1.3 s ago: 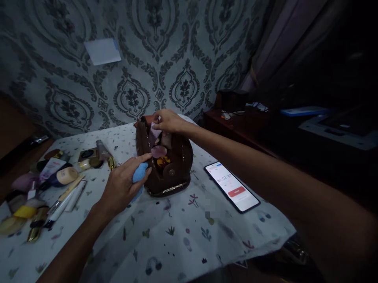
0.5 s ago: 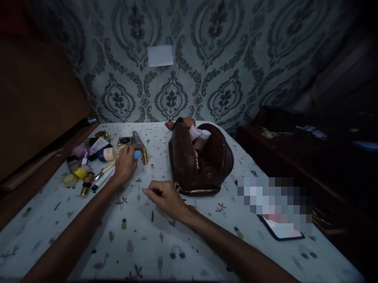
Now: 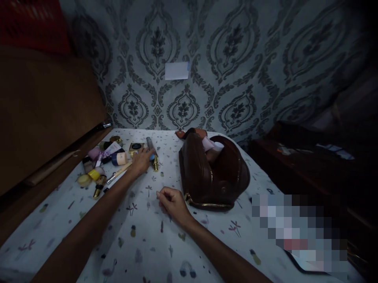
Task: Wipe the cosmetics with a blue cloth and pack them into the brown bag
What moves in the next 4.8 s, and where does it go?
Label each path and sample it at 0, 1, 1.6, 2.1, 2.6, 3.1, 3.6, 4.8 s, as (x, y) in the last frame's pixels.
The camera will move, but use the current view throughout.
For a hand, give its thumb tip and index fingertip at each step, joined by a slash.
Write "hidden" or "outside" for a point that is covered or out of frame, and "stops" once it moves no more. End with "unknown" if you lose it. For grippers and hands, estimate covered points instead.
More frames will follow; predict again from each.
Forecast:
blue cloth: (152, 157) (143, 156) (137, 146) (139, 146) (141, 146) (142, 145) (144, 156) (150, 154)
silver-pink squeeze tube: (151, 145) (160, 145) stops
square gold-edged compact: (136, 146) (136, 146) hidden hidden hidden hidden hidden (149, 163)
small pale yellow round container: hidden hidden (152, 190) (149, 181) (141, 175) stops
small jar with dark gold lid: hidden (144, 157) (150, 165) stops
left hand: (146, 160)/(155, 152) (137, 159)/(145, 152) (140, 145)/(137, 143) unknown
right hand: (155, 192)/(161, 203) (154, 195)/(159, 204) (155, 197)/(159, 205) (150, 208)/(147, 194) (150, 210)/(148, 201) (150, 209)/(148, 201) (151, 208)/(147, 200) (147, 185)/(143, 182)

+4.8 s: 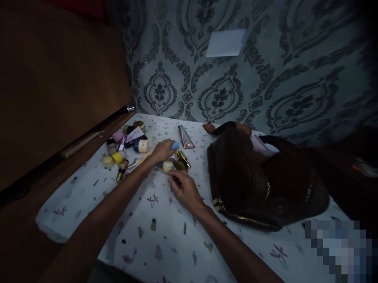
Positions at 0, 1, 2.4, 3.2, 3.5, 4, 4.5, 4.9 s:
blue cloth: (175, 145) (145, 141) (112, 142) (143, 143) (159, 153) (161, 177) (153, 186) (183, 185)
foundation bottle with black cap: hidden hidden hidden (149, 143) (165, 156) (169, 180) (173, 184) (186, 192)
left hand: (176, 149)/(175, 148) (139, 144)/(141, 140) (121, 146)/(109, 137) (146, 151)/(149, 143) (164, 161)/(165, 156) (174, 183)/(178, 175) (154, 183)/(154, 181) (187, 186)/(186, 175)
right hand: (171, 180)/(166, 175) (171, 179)/(166, 179) (170, 181)/(165, 181) (168, 183)/(162, 178) (163, 185)/(160, 171) (176, 183)/(173, 178) (177, 190)/(182, 174) (181, 202)/(189, 190)

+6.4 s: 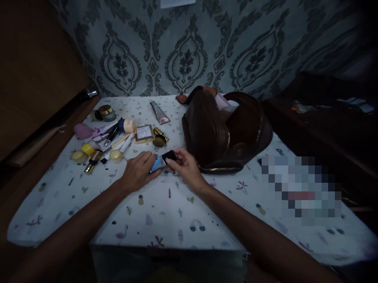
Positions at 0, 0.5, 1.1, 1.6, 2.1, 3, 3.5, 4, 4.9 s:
blue cloth: (157, 164) (156, 161) (160, 162) (158, 171) (153, 152) (154, 166) (157, 154) (156, 158) (152, 156)
foundation bottle with black cap: (164, 160) (164, 155) (167, 154) (165, 156) (165, 155) (165, 161) (167, 162) (163, 172) (164, 162)
left hand: (162, 167)/(157, 160) (153, 157)/(153, 146) (156, 153)/(158, 154) (152, 162)/(156, 159) (149, 143)/(155, 139) (160, 148)/(163, 158) (155, 146)/(156, 138) (155, 146)/(156, 146) (149, 142)/(153, 143)
right hand: (165, 159)/(170, 155) (164, 162)/(168, 154) (163, 163)/(162, 153) (162, 167)/(162, 157) (163, 167)/(161, 159) (161, 169)/(160, 159) (162, 170)/(165, 166) (158, 169)/(154, 156) (159, 165)/(161, 155)

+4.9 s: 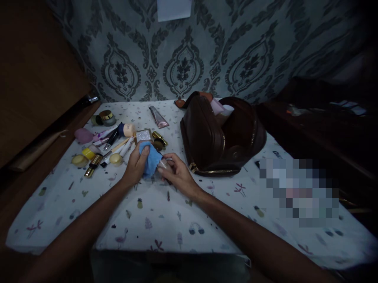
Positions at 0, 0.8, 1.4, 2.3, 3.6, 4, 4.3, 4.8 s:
blue cloth: (151, 160) (148, 156) (148, 150) (169, 168) (159, 155) (171, 167) (162, 162) (160, 160)
foundation bottle with black cap: (163, 165) (162, 162) (160, 167) (169, 154) (168, 166) (171, 159) (171, 165) (169, 166)
left hand: (148, 146)/(152, 147) (152, 147)/(152, 143) (152, 150)/(151, 148) (170, 173)/(172, 172) (158, 158)/(162, 155) (168, 171)/(172, 168) (163, 165)/(167, 161) (163, 163)/(166, 160)
right hand: (158, 168)/(160, 158) (158, 174)/(160, 155) (162, 161)/(159, 154) (169, 154)/(170, 153) (167, 155)/(165, 157) (172, 148)/(167, 157) stops

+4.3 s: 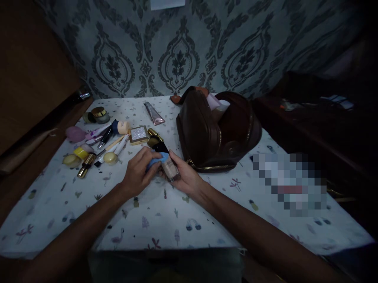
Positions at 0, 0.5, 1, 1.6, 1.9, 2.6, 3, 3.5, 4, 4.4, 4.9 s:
blue cloth: (158, 160) (156, 158) (151, 157) (155, 150) (175, 165) (209, 121) (187, 136) (172, 162) (174, 163) stops
foundation bottle with black cap: (167, 162) (165, 164) (166, 172) (171, 160) (197, 141) (242, 97) (251, 100) (218, 118) hidden hidden hidden
left hand: (159, 162)/(162, 159) (158, 161)/(162, 158) (154, 155)/(153, 152) (161, 138)/(152, 140) (189, 138)/(179, 139) (230, 89)/(207, 102) (200, 115)/(183, 119) (180, 149)/(171, 151) (183, 152)/(174, 155) stops
right hand: (166, 148)/(163, 155) (166, 147)/(162, 158) (170, 158)/(157, 165) (168, 174)/(165, 151) (198, 148)/(199, 125) (264, 98)/(263, 66) (261, 102)/(260, 83) (225, 123)/(219, 116) (223, 115)/(220, 116) (219, 116)/(218, 118) (220, 112)/(220, 115)

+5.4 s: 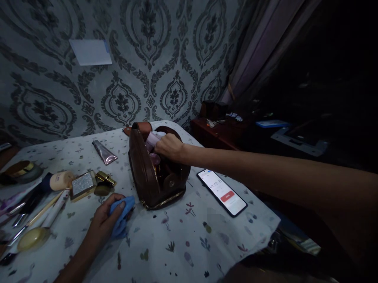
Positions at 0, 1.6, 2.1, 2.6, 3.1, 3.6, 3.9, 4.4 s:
blue cloth: (122, 215) (121, 216) (121, 215) (113, 215) (72, 188) (79, 188) (67, 200) (47, 222)
left hand: (127, 201)/(124, 203) (126, 203)/(125, 206) (126, 203)/(125, 206) (117, 201)/(118, 203) (66, 191)/(73, 188) (72, 189)/(78, 187) (39, 192)/(43, 186) (46, 191)/(54, 186)
right hand: (159, 148)/(163, 153) (167, 167)/(165, 168) unknown

